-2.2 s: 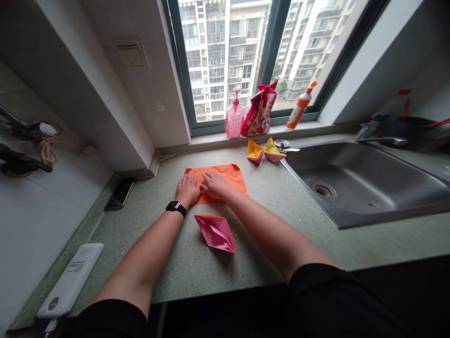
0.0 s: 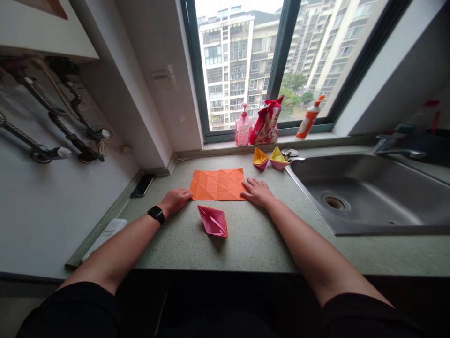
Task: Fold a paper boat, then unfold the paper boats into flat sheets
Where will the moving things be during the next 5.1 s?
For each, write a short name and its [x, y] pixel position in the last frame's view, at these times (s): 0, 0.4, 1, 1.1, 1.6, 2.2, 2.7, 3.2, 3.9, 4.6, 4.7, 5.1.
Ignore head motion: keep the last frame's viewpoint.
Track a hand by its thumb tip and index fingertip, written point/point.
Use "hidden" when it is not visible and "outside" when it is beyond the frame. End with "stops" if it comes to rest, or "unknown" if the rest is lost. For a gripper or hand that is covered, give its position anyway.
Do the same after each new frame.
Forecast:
creased orange paper sheet: [218, 184] [216, 185] [220, 180] [216, 177] [215, 187] [212, 178] [219, 169] [240, 168] [167, 187] [168, 198] [159, 196] [159, 196]
left hand: [190, 198]/[193, 200] [187, 185]/[191, 184] [188, 167]/[191, 168] [185, 163]/[187, 164] [205, 189]/[207, 192] [200, 182]/[203, 184] [209, 181]/[212, 180] [220, 169]/[223, 169] [157, 179]/[157, 181] [164, 196]/[164, 188] [174, 206]/[175, 195] [176, 212]/[179, 200]
right hand: [241, 194]/[242, 183] [242, 199]/[240, 185] [245, 190]/[238, 183] [243, 190]/[236, 181] [226, 202]/[216, 193] [225, 205]/[217, 204] [240, 190]/[240, 174] [262, 173]/[261, 173] [246, 185]/[245, 187] stops

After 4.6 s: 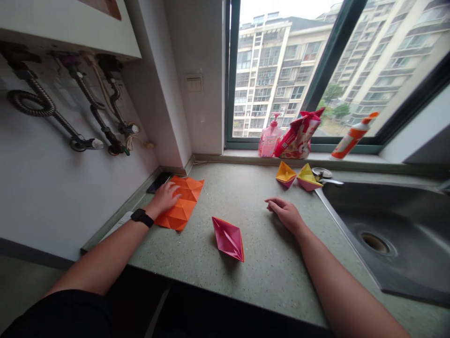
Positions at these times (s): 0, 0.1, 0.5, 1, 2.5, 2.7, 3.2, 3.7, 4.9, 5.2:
orange paper boat: [241, 243] [241, 243] [241, 243] [241, 243] [232, 249] [236, 249] [229, 257] [233, 250] [230, 256] [233, 250]
left hand: [177, 197]/[178, 189] [186, 209]/[188, 198] [187, 216]/[192, 204] [190, 209]/[196, 200] [216, 221]/[219, 226] [218, 219]/[220, 224] [228, 223]/[230, 229] [230, 232]/[224, 232] [228, 221]/[224, 225] [228, 221]/[228, 224]
right hand: [267, 203]/[264, 204] [267, 203]/[264, 204] [266, 204]/[264, 205] [266, 205]/[263, 205] [248, 257]/[246, 251] [249, 250]/[247, 244] [238, 232]/[236, 230] [243, 229]/[238, 223] [240, 235]/[234, 228] [240, 226]/[236, 219]

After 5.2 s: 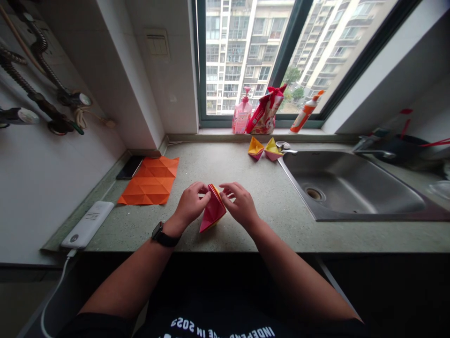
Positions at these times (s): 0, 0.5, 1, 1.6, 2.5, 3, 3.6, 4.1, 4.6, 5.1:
pink origami paper boat: [212, 209] [217, 205] [219, 205] [219, 206] [220, 172] [214, 163] [208, 164] [209, 162] [209, 164] [214, 159]
left hand: [210, 193]/[210, 195] [213, 193]/[213, 196] [215, 191]/[213, 193] [217, 190]/[214, 187] [219, 179]/[215, 170] [206, 165]/[209, 173] [205, 169]/[201, 160] [204, 173]/[197, 166] [205, 178]/[208, 178] [202, 175]/[205, 174]
right hand: [221, 194]/[217, 189] [224, 191]/[217, 185] [227, 189]/[221, 185] [227, 195]/[225, 199] [229, 157]/[230, 161] [224, 154]/[225, 153] [212, 166]/[210, 160] [216, 163]/[214, 158] [219, 164]/[214, 159] [224, 163]/[219, 156]

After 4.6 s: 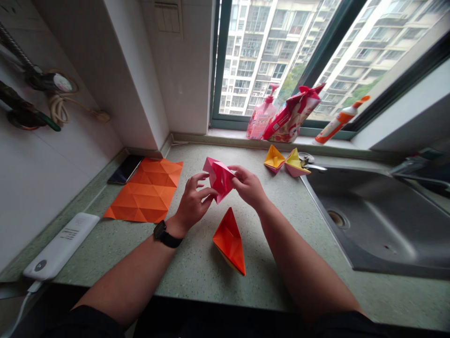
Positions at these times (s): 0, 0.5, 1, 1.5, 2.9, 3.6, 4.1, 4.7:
pink origami paper boat: [219, 178] [226, 172] [230, 166] [220, 177] [213, 181] [211, 178] [200, 173] [192, 169]
left hand: [213, 196]/[217, 197] [209, 192]/[214, 192] [201, 188]/[206, 185] [208, 190]/[206, 172] [211, 187]/[210, 181] [219, 196]/[217, 187] [199, 180]/[202, 175] [189, 173]/[193, 173]
right hand: [231, 179]/[225, 171] [238, 178]/[232, 168] [245, 168]/[242, 161] [233, 174]/[228, 167] [221, 180]/[216, 170] [215, 186]/[217, 166] [213, 189]/[215, 177] [223, 179]/[223, 183]

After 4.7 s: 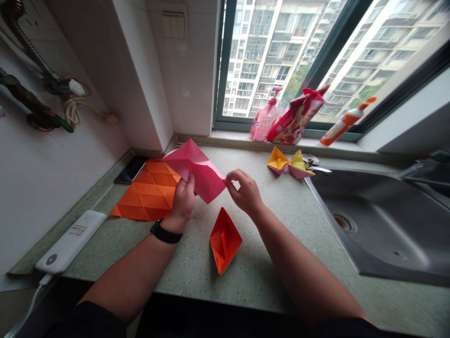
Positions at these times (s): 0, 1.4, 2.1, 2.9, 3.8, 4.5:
pink origami paper boat: [196, 170] [241, 184] [239, 186] [236, 189] [232, 174] [250, 179]
left hand: [193, 173]/[196, 173] [220, 205]/[216, 183] [206, 190]/[216, 183] [207, 189]/[213, 182] [210, 187]/[203, 197] [213, 193]/[210, 195]
right hand: [226, 180]/[226, 184] [263, 156]/[264, 158] [258, 160]/[259, 161] [259, 164]/[261, 167] [268, 159]/[269, 153] [294, 152]/[300, 149]

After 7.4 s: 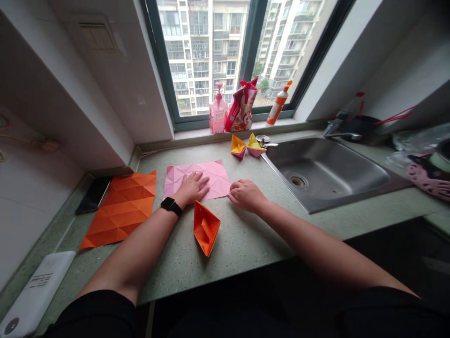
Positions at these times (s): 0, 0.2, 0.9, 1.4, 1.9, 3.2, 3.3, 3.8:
left hand: [208, 189]/[208, 179] [211, 192]/[210, 179] [195, 181]/[194, 170] [184, 174]/[177, 166] [184, 184]/[176, 173] unknown
right hand: [228, 194]/[231, 197] [217, 173]/[213, 171] [191, 174]/[191, 169] [197, 175]/[202, 165] [209, 174]/[215, 164] [227, 191]/[225, 185] stops

